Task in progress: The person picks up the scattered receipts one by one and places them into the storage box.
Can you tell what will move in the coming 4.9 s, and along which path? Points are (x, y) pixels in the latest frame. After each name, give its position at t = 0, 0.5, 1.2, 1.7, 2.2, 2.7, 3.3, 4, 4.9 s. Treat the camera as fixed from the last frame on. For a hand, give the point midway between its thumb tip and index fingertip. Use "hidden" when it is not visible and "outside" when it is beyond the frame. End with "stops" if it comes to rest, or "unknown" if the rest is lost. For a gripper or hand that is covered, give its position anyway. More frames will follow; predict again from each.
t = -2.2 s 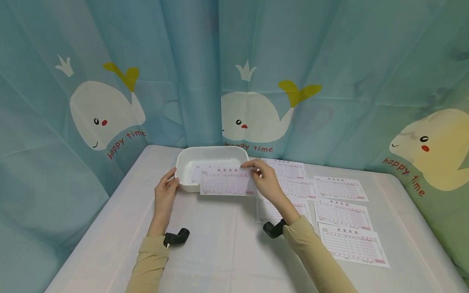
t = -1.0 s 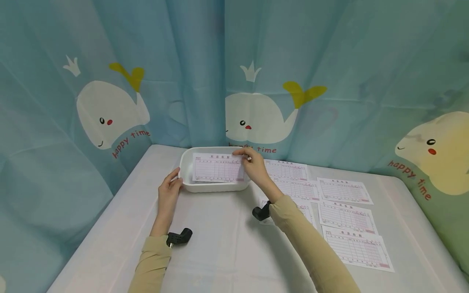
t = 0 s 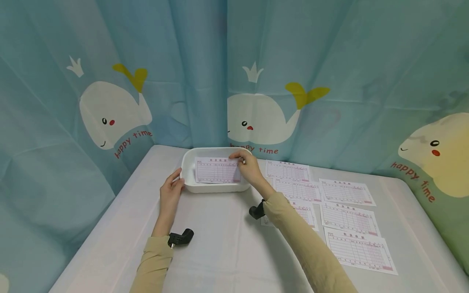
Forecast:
right hand: (236, 160) (239, 161) (250, 162) (258, 170) (267, 180) (277, 190) (294, 200) (308, 205) (308, 209)

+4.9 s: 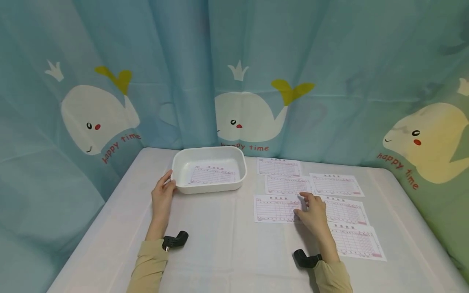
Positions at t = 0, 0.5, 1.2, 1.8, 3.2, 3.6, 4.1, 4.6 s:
white receipt with pink print: (280, 209) (280, 209) (279, 210) (279, 210) (272, 213) (270, 211) (269, 207) (269, 199)
right hand: (300, 203) (299, 202) (300, 203) (301, 207) (293, 202) (291, 198) (290, 193) (289, 184)

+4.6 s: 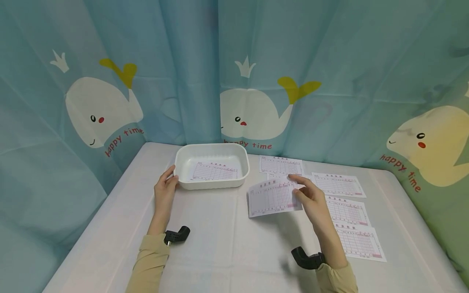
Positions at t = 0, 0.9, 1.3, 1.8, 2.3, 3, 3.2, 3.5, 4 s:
white receipt with pink print: (275, 197) (263, 178) (248, 171) (235, 162) (220, 159) (214, 163) (213, 165) stops
right hand: (292, 183) (280, 165) (269, 159) (254, 151) (240, 148) (229, 153) (228, 154) (230, 157) (235, 156)

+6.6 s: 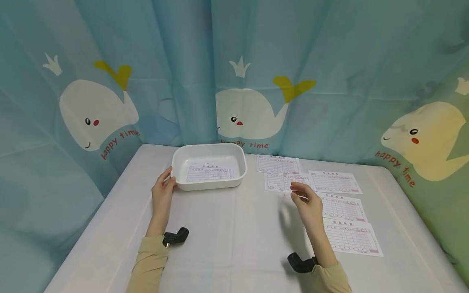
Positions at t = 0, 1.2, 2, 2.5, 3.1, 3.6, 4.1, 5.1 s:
right hand: (292, 189) (345, 213) (365, 226) (367, 227) (368, 228) (368, 229) (368, 228) (372, 223)

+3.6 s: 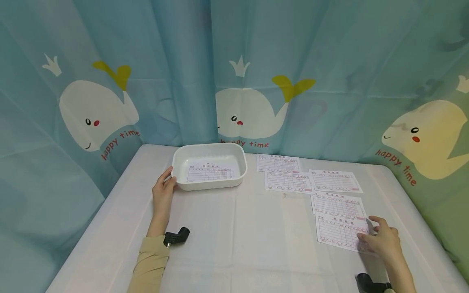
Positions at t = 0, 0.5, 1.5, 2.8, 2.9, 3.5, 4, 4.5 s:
white receipt with pink print: (347, 233) (347, 234) (342, 233) (311, 222) (306, 221) (288, 211) (279, 206) (270, 200)
right hand: (369, 228) (368, 227) (373, 222) (336, 210) (333, 209) (315, 198) (305, 192) (296, 185)

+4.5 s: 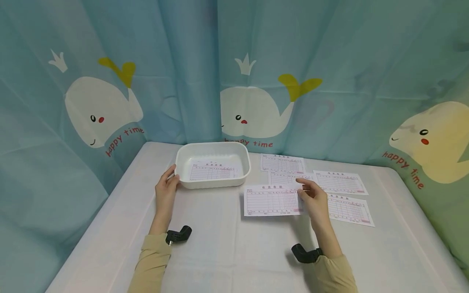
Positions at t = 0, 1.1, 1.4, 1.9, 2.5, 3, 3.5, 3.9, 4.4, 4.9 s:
white receipt with pink print: (273, 200) (242, 177) (233, 171) (221, 165) (217, 165) (215, 167) stops
right hand: (300, 186) (267, 166) (259, 161) (245, 154) (240, 153) (236, 152) (239, 152) (244, 156) (255, 166) (267, 174)

